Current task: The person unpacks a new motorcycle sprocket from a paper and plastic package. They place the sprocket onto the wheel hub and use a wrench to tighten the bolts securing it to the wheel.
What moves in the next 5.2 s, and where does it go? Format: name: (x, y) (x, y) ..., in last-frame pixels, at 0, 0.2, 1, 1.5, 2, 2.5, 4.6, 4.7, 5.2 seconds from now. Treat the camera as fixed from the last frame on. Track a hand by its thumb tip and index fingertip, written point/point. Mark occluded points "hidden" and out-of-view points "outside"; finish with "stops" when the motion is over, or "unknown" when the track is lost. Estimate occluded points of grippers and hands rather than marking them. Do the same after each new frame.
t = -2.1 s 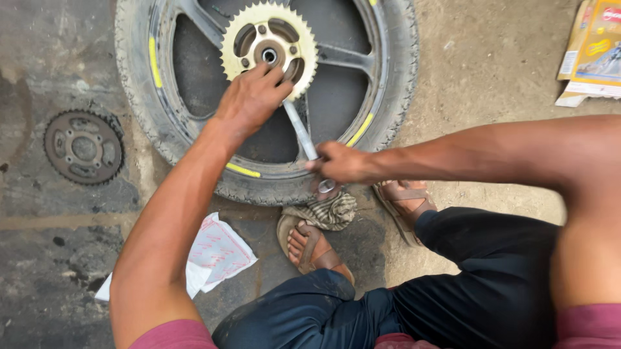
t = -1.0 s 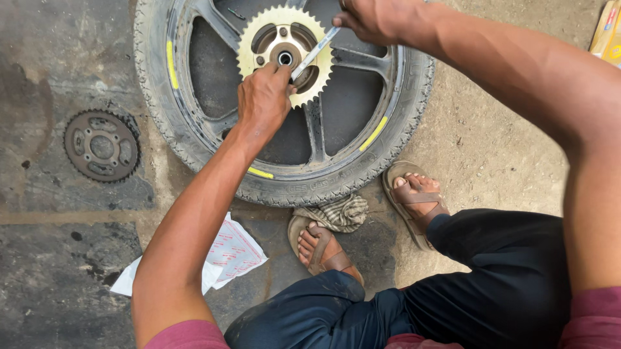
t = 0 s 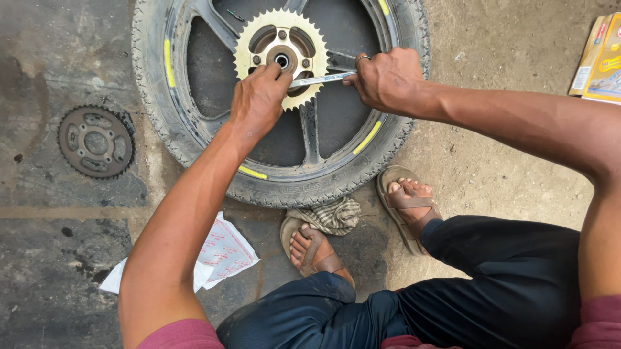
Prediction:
silver double-ended ring wrench: (333, 78) (337, 78) (336, 75) (348, 71) (341, 84) (343, 96) (332, 125) (331, 122) (338, 51)
left hand: (273, 93)/(286, 83) (303, 100)/(317, 70) (378, 112)/(368, 59) (383, 109)/(373, 57) (375, 113)/(373, 72) (376, 132)/(372, 93) (337, 170)/(355, 135) (336, 163)/(355, 132) (288, 36)/(301, 13)
right hand: (345, 77)/(374, 78) (346, 81)/(372, 75) (394, 100)/(381, 62) (359, 23)/(371, 33) (360, 58)/(375, 64) (377, 67)/(388, 71) (388, 72)/(386, 81) (352, 111)/(359, 115) (360, 66)/(388, 86)

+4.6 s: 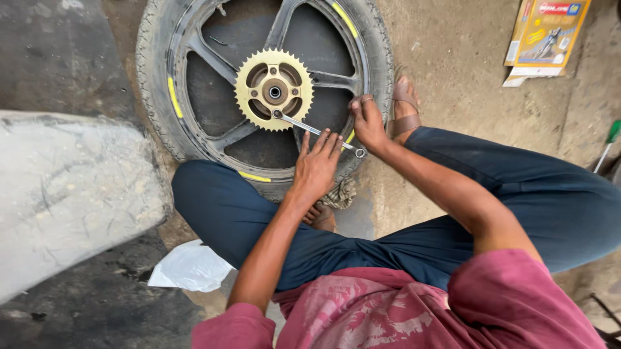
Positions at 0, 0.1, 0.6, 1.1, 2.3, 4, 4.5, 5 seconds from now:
silver double-ended ring wrench: (319, 133) (318, 132) (318, 79) (309, 51) (202, 39) hidden (323, 62) (324, 64)
left hand: (328, 167)/(338, 139) (326, 163)/(338, 137) (279, 77)/(287, 61) (276, 73)/(276, 60) (202, 41)/(190, 27) (178, 49)/(173, 43) (268, 74)/(250, 50) (272, 74)/(250, 60)
right hand: (357, 92)/(357, 95) (333, 119)/(338, 119) (335, 84)/(358, 95) (320, 46)/(350, 36) (210, 23)/outside unknown

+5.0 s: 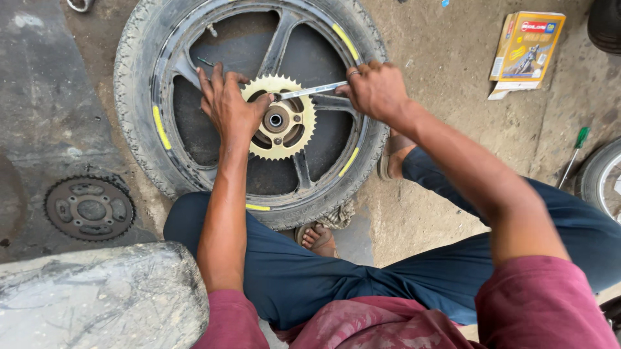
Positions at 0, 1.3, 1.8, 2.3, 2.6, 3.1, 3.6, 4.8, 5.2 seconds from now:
silver double-ended ring wrench: (326, 88) (326, 90) (317, 83) (312, 88) (317, 89) (329, 87) (329, 92) (329, 110) (327, 114)
left hand: (270, 99)/(245, 85) (270, 100)/(246, 78) (271, 100)/(244, 85) (266, 99)/(240, 87) (279, 93)/(275, 55) (339, 110)/(339, 75) (338, 118)/(338, 87) (336, 136)/(340, 104) (336, 140)/(341, 108)
right hand: (333, 86)/(358, 78) (331, 94)/(355, 87) (329, 82)/(348, 66) (324, 90)/(350, 75) (325, 92)/(350, 80) unknown

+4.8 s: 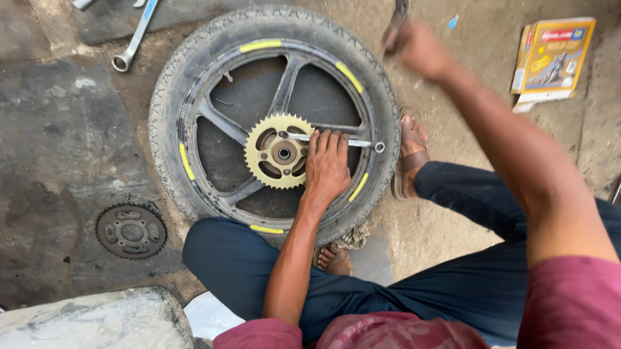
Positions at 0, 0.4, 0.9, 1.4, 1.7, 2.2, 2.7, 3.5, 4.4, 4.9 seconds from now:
silver double-ended ring wrench: (333, 141) (332, 144) (331, 148) (328, 144) (344, 151) (344, 155) (258, 173) (324, 114) (293, 115) (315, 194)
left hand: (341, 164)/(343, 135) (342, 168)/(345, 138) (340, 170)/(345, 144) (253, 162)/(247, 146) (304, 166)/(298, 151) (296, 148)/(294, 145) (177, 165)/(174, 164) (191, 151)/(184, 147) (151, 170)/(148, 166) (155, 170)/(152, 164)
right hand: (391, 57)/(378, 50) (391, 72)/(375, 61) (368, 92)/(361, 69) (333, 143)/(348, 154) (353, 147)/(372, 149) (344, 155)/(357, 154) (256, 183)/(260, 192) (326, 105)/(335, 84) (275, 86)/(265, 62) (321, 241)/(345, 229)

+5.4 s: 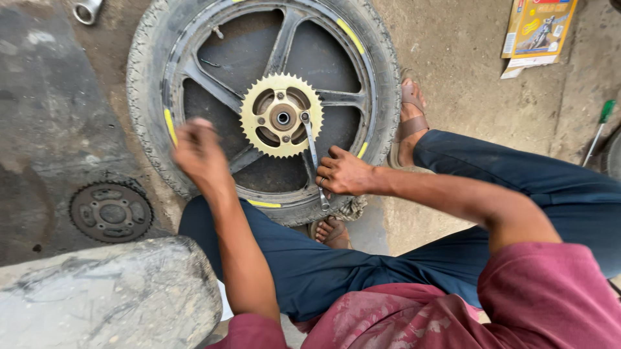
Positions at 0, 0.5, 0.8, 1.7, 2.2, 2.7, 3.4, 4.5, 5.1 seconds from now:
silver double-ended ring wrench: (314, 159) (317, 163) (310, 166) (301, 159) (305, 175) (277, 117) (341, 80) (354, 80) (350, 96)
left hand: (204, 127)/(208, 125) (331, 203)/(322, 197) (310, 213)/(300, 204) (298, 200)/(294, 196) (303, 203)/(300, 200) (287, 195)/(256, 195) (307, 124)/(308, 117) (313, 123)/(313, 122) (311, 127)/(307, 117)
right hand: (328, 191)/(327, 178) (363, 150)/(358, 163) (320, 163)/(306, 175) (305, 147)/(313, 151) (314, 138)/(319, 135) (302, 122)/(305, 115) (338, 27)/(356, 42) (350, 39)/(347, 2) (354, 79)/(337, 37)

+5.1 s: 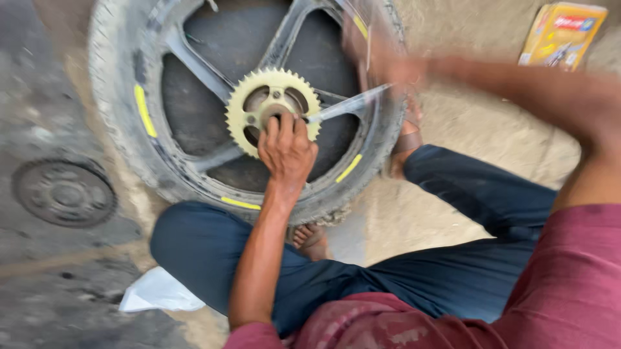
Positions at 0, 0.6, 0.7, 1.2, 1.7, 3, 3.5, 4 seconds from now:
silver double-ended ring wrench: (347, 105) (363, 113) (360, 113) (351, 122) (285, 79) (186, 103) (283, 43) (305, 145)
left hand: (299, 132)/(296, 121) (303, 136)/(301, 128) (303, 139)/(302, 130) (296, 143)/(298, 123) (260, 126)/(250, 112) (163, 108)/(166, 91) (266, 116)/(263, 78) (243, 144)/(225, 113)
right hand: (355, 86)/(343, 33) (372, 84)/(358, 28) (370, 97)/(350, 50) (364, 121)/(383, 113) (284, 73)/(320, 51) (198, 99)/(179, 107) (335, 66)/(315, 40) (320, 174)/(345, 170)

